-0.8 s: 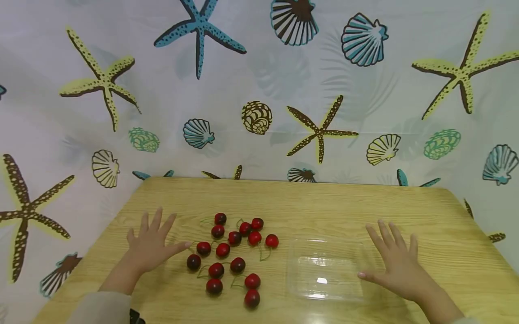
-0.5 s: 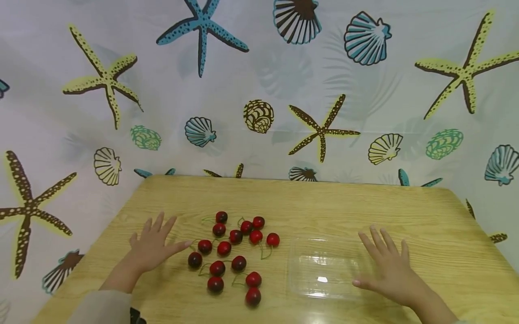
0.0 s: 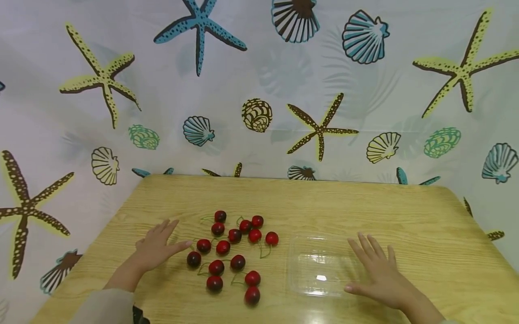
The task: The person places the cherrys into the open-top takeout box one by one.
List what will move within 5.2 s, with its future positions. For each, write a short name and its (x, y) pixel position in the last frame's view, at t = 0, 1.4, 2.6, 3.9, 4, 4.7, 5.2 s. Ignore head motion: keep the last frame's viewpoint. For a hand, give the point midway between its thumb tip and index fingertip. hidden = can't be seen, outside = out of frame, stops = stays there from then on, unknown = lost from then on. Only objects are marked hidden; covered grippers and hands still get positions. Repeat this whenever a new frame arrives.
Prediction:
pair of red cherries joined by green stems: (199, 253) (199, 253) (199, 256) (206, 236) (207, 235) (224, 233) (245, 239)
left hand: (179, 222) (189, 229) (188, 234) (185, 217) (186, 216) (199, 215) (218, 220)

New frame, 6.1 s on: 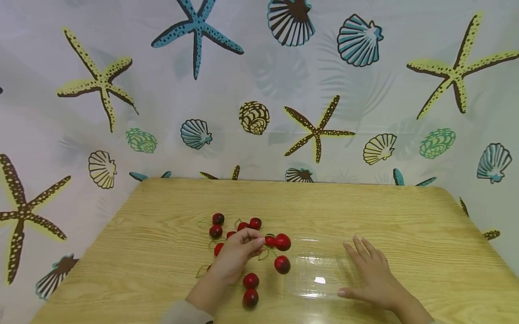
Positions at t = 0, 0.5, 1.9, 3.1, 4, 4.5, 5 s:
pair of red cherries joined by green stems: (282, 253) (296, 255) (320, 264) (333, 274) (344, 279) (349, 280) (351, 278)
left hand: (251, 230) (263, 232) (288, 237) (303, 246) (309, 251) stops

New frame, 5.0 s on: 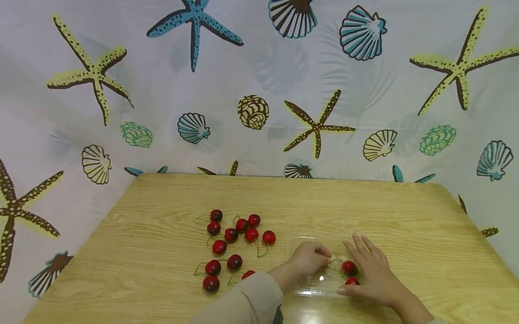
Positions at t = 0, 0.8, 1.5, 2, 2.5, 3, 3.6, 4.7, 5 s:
left hand: (311, 250) (303, 236) (290, 237) (273, 237) (254, 238) (232, 232) (217, 234) (191, 242) (192, 243)

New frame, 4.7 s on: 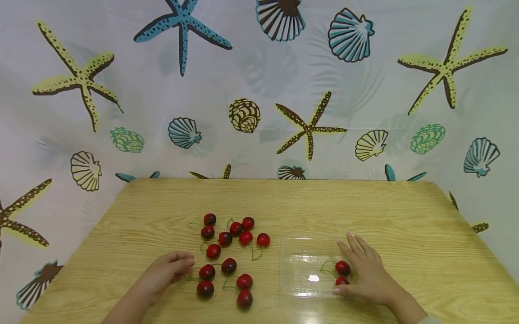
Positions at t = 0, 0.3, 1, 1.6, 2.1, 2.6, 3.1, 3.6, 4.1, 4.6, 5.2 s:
pair of red cherries joined by green stems: (206, 281) (206, 281) (206, 281) (208, 281) (207, 276) (202, 271) (202, 265) (207, 259) (226, 255) (248, 255) (272, 257)
left hand: (187, 248) (188, 249) (187, 255) (189, 259) (184, 261) (179, 257) (178, 251) (183, 245) (199, 240) (219, 239) (241, 238)

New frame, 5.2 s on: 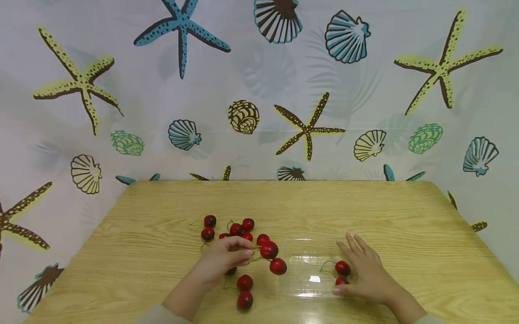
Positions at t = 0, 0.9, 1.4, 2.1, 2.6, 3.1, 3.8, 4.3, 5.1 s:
pair of red cherries joined by green stems: (273, 258) (297, 260) (309, 260) (319, 259) (327, 264) (327, 270) (334, 275) (333, 275) (326, 275)
left hand: (242, 240) (263, 240) (273, 241) (284, 240) (292, 243) (295, 248) (300, 252) (297, 251) (290, 242)

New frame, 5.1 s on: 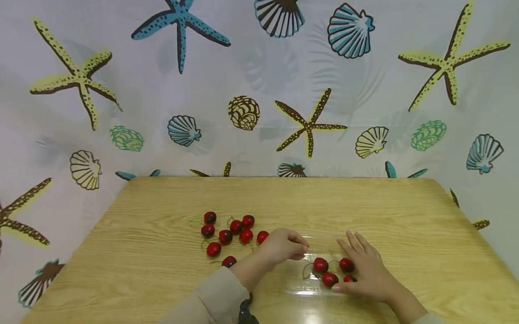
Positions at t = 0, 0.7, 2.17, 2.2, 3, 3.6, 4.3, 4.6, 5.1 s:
left hand: (290, 239) (269, 238) (223, 241) (222, 241) (215, 258) (215, 264) (218, 268) stops

